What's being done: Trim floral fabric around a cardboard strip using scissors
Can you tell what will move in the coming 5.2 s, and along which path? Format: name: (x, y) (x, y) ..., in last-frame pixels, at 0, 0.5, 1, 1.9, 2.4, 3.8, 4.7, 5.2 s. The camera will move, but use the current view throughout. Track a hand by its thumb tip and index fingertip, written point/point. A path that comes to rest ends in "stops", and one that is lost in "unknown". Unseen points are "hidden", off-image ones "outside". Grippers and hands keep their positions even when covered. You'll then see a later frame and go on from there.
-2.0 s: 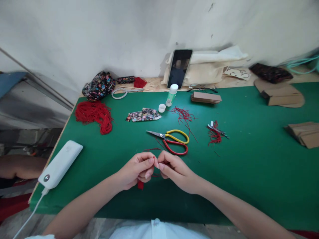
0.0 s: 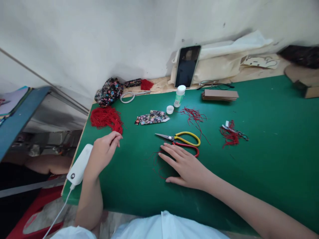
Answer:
scissors with red and yellow handles: (180, 140) (176, 140) (151, 159) (113, 155) (115, 153) (116, 150) (111, 150) (111, 150)
brown cardboard strip: hidden hidden hidden hidden hidden (212, 95) (155, 159) (154, 157)
stack of cardboard strips: (220, 96) (220, 96) (220, 96) (220, 96) (214, 95) (216, 96) (214, 100) (214, 100)
loose red thread scraps: (165, 175) (165, 175) (165, 175) (174, 145) (176, 148) (176, 148) (176, 148) (181, 130)
left hand: (121, 136)/(123, 140) (144, 143)/(146, 139) (157, 164)/(165, 166) (122, 155)/(113, 156) (119, 151)/(120, 148) (120, 149)/(119, 146) (151, 148)/(148, 154) (147, 144)/(145, 150)
right hand: (165, 179)/(159, 155) (183, 143)/(180, 138) (161, 164)/(157, 155) (179, 139)/(172, 131) (216, 98)/(217, 88) (211, 98)/(213, 92) (155, 166)/(151, 152) (167, 145)/(165, 137)

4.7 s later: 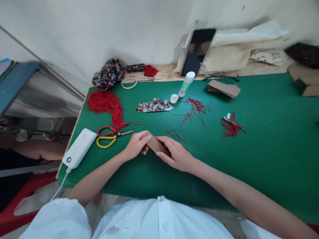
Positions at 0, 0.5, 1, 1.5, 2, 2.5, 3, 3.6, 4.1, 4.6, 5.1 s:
brown cardboard strip: (157, 145) (157, 144) (158, 141) (163, 137) (162, 137) (162, 135) (159, 148) (159, 150) (156, 150) stops
floral fabric piece: (155, 106) (155, 106) (155, 106) (155, 106) (155, 106) (155, 106) (155, 106) (155, 106) (155, 133) (160, 140) (168, 148)
loose red thread scraps: (177, 136) (188, 118) (186, 122) stops
left hand: (154, 134)/(150, 141) (151, 130)/(147, 137) (155, 144)/(156, 133) (154, 143)/(153, 132) (148, 134)/(148, 140) (149, 132)/(151, 129) (157, 149)/(159, 137) (159, 156)/(161, 138) (155, 145)/(152, 121) (151, 134)/(154, 128) (154, 146)/(157, 146)
right hand: (157, 152)/(153, 139) (170, 133)/(168, 125) (162, 147)/(162, 139) (165, 141)/(172, 133) (172, 137)/(172, 141) (172, 135)/(170, 130) (160, 154)/(159, 142) (156, 125)/(153, 119) (159, 129)/(158, 126) (160, 141)/(161, 134) (164, 135)/(165, 137)

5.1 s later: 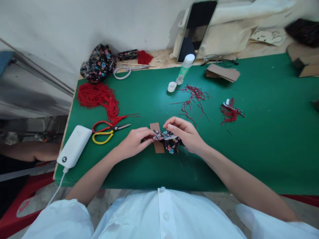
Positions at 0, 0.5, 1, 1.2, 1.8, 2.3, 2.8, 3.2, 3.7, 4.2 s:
floral fabric piece: (168, 139) (158, 145) (161, 140) (166, 144) (159, 149) (162, 142) (163, 141) (164, 139) (164, 139) (157, 138)
left hand: (153, 138)/(157, 138) (154, 132)/(148, 136) (156, 133)/(151, 138) (156, 134)/(151, 139) (151, 137)/(145, 141) (148, 138)/(146, 135) (145, 127)/(145, 127) (145, 124)/(147, 126) (152, 138)/(150, 124) (155, 146)/(150, 126)
right hand: (164, 126)/(165, 128) (162, 140)/(158, 134) (163, 133)/(166, 140) (162, 135)/(166, 142) (159, 143)/(173, 149) (165, 130)/(175, 139) (169, 128)/(177, 136) (173, 127)/(177, 133) (171, 123)/(175, 120) (156, 141)/(157, 121)

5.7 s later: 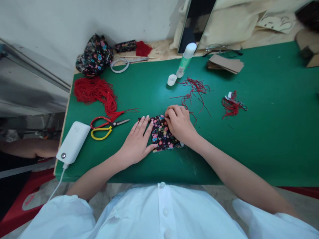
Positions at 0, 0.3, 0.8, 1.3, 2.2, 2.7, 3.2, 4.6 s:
right hand: (166, 116)/(164, 116) (164, 118)/(161, 114) (159, 141)/(153, 118) (163, 145)/(156, 117) (163, 145)/(157, 117) (163, 145)/(156, 116) (163, 145)/(156, 116) (156, 119)/(158, 118)

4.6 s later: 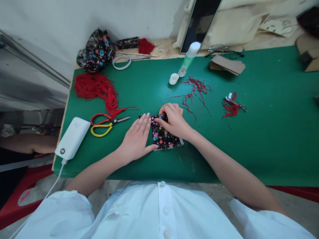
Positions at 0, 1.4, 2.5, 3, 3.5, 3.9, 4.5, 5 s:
brown cardboard strip: hidden (148, 133) (147, 143) (160, 135) (154, 130) (155, 129) (153, 134) (160, 129)
floral fabric piece: (162, 133) (153, 130) (166, 124) (170, 124) (166, 126) (163, 126) (160, 125) (160, 125)
left hand: (157, 144)/(151, 118) (144, 126)/(149, 127) (141, 131)/(147, 141) (157, 134)/(158, 119) (154, 130)/(156, 120) (157, 134)/(158, 124) (156, 131)/(151, 129) (152, 131)/(149, 124)
right hand: (157, 117)/(159, 116) (159, 139)/(158, 136) (164, 124)/(167, 124) (169, 112)/(169, 117) (171, 108)/(172, 115) (170, 122)/(168, 118) (160, 128)/(153, 126) (166, 123)/(161, 125)

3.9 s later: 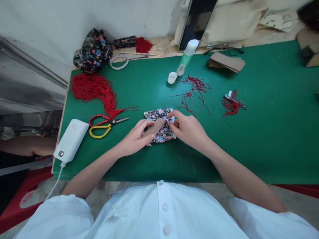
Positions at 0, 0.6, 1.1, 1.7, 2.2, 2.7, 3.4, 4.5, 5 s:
left hand: (156, 135)/(157, 124) (155, 132)/(150, 129) (151, 131)/(148, 125) (143, 125)/(141, 120) (152, 141)/(150, 112) (154, 145)/(151, 115) (154, 144)/(155, 117) (151, 142)/(156, 116) (151, 139)/(155, 115)
right hand: (169, 122)/(167, 118) (159, 129)/(152, 127) (165, 123)/(159, 125) (156, 122)/(151, 121) (156, 122)/(150, 121) (157, 123)/(152, 123) (158, 123)/(150, 121) stops

